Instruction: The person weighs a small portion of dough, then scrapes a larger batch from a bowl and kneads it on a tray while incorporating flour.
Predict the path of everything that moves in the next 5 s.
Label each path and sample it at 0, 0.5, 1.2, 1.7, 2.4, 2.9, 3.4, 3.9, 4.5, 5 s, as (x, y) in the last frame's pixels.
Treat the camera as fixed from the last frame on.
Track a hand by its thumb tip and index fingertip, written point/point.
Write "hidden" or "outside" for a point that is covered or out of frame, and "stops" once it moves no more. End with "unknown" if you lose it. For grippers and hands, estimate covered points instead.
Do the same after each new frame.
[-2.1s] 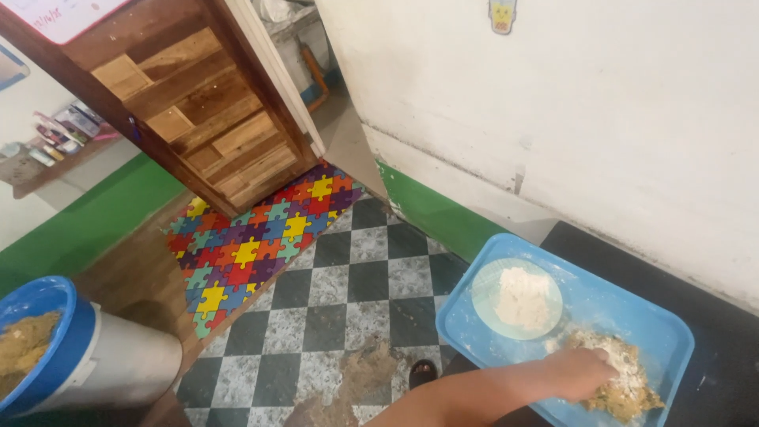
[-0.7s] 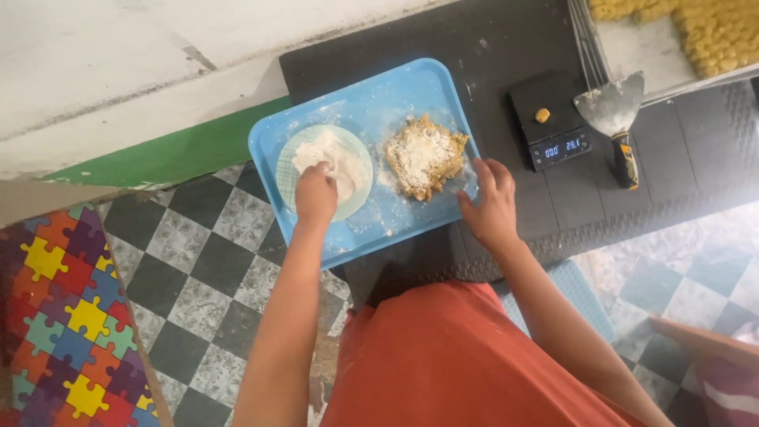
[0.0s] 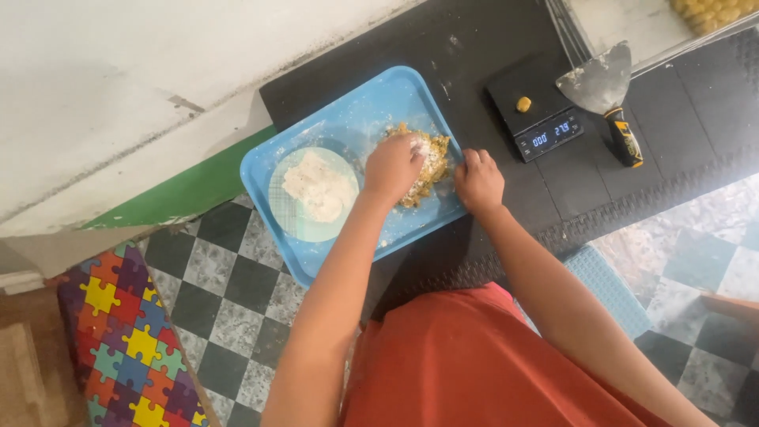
yellow dough lump: (420, 166) (418, 163) (410, 168) (412, 172) (423, 168) (414, 169) (403, 174) (404, 183) (427, 210) (434, 210)
blue plastic tray: (356, 176) (355, 174) (357, 177) (363, 183) (354, 176) (354, 176) (354, 176) (353, 183) (374, 197) (379, 195)
left hand: (420, 153)/(420, 141) (438, 154)/(410, 122) (427, 134)/(411, 123) (435, 208)/(427, 161) (412, 206)/(389, 158) (418, 210)/(390, 166) (397, 224)/(387, 195) (370, 247)/(356, 251) (390, 260)/(376, 266) (390, 261)/(375, 267)
right hand: (460, 166)/(464, 157) (464, 171)/(467, 162) (462, 174)/(466, 164) (459, 154)/(462, 133) (464, 166)/(459, 163) (422, 187)/(435, 174) (417, 166)/(426, 165) (396, 161)/(407, 137) (417, 216)/(446, 163) (431, 239)/(438, 179)

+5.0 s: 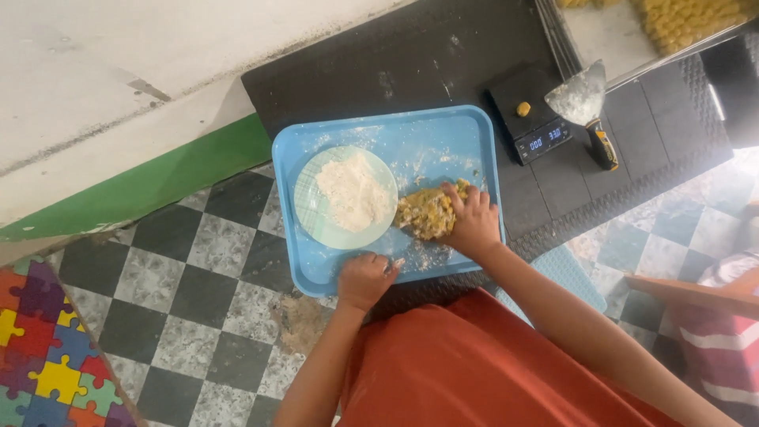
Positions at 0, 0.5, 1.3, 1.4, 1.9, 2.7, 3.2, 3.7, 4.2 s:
yellow dough lump: (434, 212) (461, 199) (431, 203) (431, 207) (434, 207) (438, 193) stops
left hand: (395, 267)/(379, 274) (396, 266)/(381, 273) (361, 245)/(363, 256) (350, 242)/(351, 249) (315, 240)/(315, 242) (320, 238)/(318, 245) (369, 204)/(362, 185) (405, 214)/(402, 194) (461, 174)/(460, 157)
right hand: (434, 242)/(445, 182) (456, 210)/(485, 177) (433, 236)/(438, 211) (416, 220)/(436, 194) (412, 180)/(425, 156) (410, 198)/(414, 164) (477, 166)/(492, 125) (501, 177)/(503, 156) (507, 190)/(506, 171)

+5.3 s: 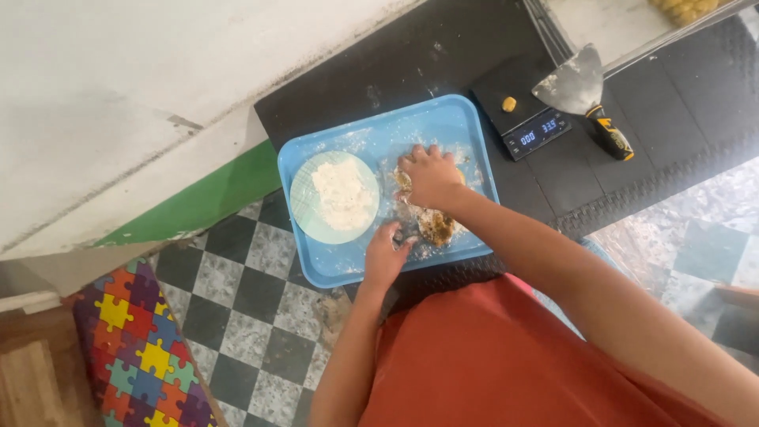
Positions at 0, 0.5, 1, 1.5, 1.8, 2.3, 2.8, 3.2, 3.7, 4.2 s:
yellow dough lump: (432, 202) (435, 195) (435, 195) (437, 195) (429, 173) (430, 176) (428, 176) (435, 176) stops
left hand: (415, 239)/(398, 224) (421, 250)/(405, 235) (414, 243)/(406, 234) (409, 237)/(402, 230) (414, 243)/(404, 232) (412, 243)/(403, 234) (414, 244)/(405, 235) (416, 241)/(405, 232) (413, 237)/(402, 231) (367, 216)/(340, 187)
right hand: (399, 199)/(402, 162) (408, 167)/(405, 146) (412, 220)/(413, 186) (414, 237)/(411, 190) (427, 175)/(421, 155) (438, 180)/(438, 146) (378, 163)/(401, 127) (390, 136)/(406, 133) (431, 200)/(425, 189) (425, 227)/(415, 167)

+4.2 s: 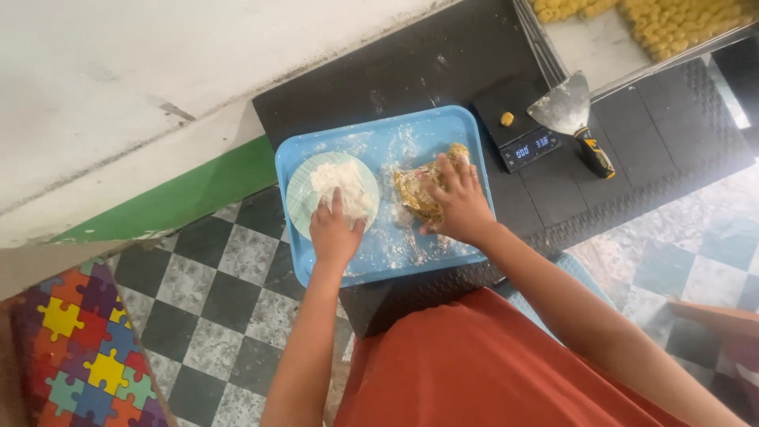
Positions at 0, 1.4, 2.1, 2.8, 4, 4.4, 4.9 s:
yellow dough lump: (431, 187) (425, 187) (415, 190) (422, 201) (422, 193) (426, 205) (417, 213)
left hand: (363, 221)/(336, 191) (371, 210)/(356, 186) (356, 216)/(337, 195) stops
right hand: (420, 234)/(415, 175) (417, 166)/(434, 139) (400, 193)/(400, 160) (424, 248)/(412, 220) (387, 185)/(391, 169) (420, 269)/(412, 232) (423, 181)/(440, 165)

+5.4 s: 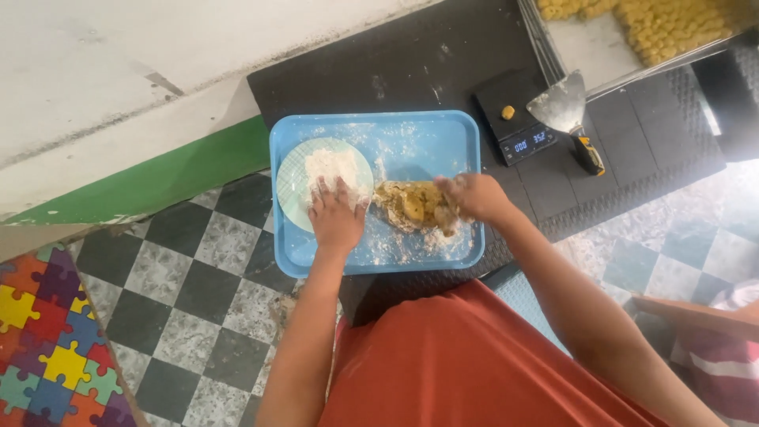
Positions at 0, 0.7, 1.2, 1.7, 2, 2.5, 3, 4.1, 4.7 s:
yellow dough lump: (417, 204) (413, 195) (414, 182) (422, 175) (428, 179) (433, 174) (426, 177) (431, 181) (431, 181)
left hand: (363, 201)/(339, 181) (352, 206)/(341, 180) (357, 205)/(339, 185) (355, 206)/(342, 184) (356, 205)/(342, 183) (358, 202)/(343, 184) (360, 205)/(343, 183) (402, 194)/(401, 181) (459, 171)/(464, 153)
right hand: (432, 182)/(448, 198) (387, 209)/(396, 171) (408, 158)/(420, 142) (408, 183)/(419, 154) (420, 163)/(416, 148) (377, 190)/(369, 152) (436, 175)/(439, 164) (461, 169)/(458, 157) (463, 190)/(464, 181)

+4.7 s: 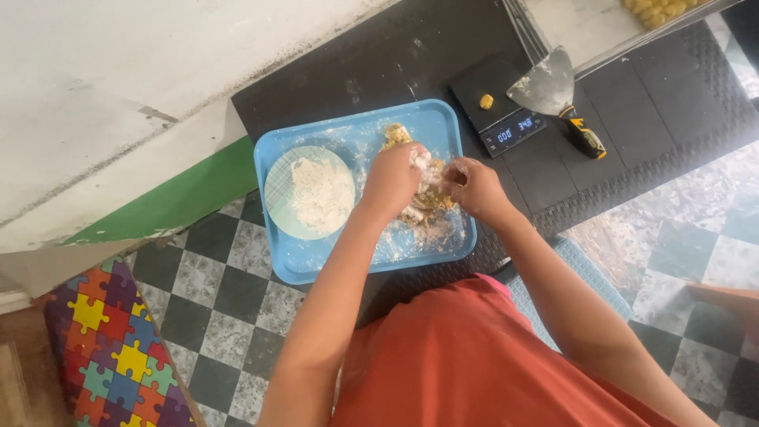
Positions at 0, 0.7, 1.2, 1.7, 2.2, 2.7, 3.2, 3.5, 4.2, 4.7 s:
yellow dough lump: (420, 180) (413, 181) (411, 180) (419, 201) (421, 198) (418, 192) (407, 193) (419, 192) (415, 195) (408, 158)
blue plastic tray: (365, 191) (365, 191) (365, 191) (365, 191) (365, 191) (365, 191) (365, 191) (365, 191) (365, 191) (355, 150)
left hand: (419, 169)/(426, 149) (388, 216)/(378, 193) (394, 232)/(386, 204) (394, 232)/(391, 224) (385, 230)/(388, 220) (385, 230)/(383, 220) (382, 220)/(360, 209) (383, 198)/(362, 197) (415, 237)/(397, 175) (383, 163)/(389, 139)
right hand: (443, 186)/(443, 176) (374, 169)/(382, 139) (379, 156)/(380, 127) (409, 205)/(419, 189) (399, 196)/(405, 188) (388, 215)/(402, 177) (425, 199)/(422, 168) (426, 227)/(413, 211) (433, 211)/(408, 164) (420, 157)/(409, 132)

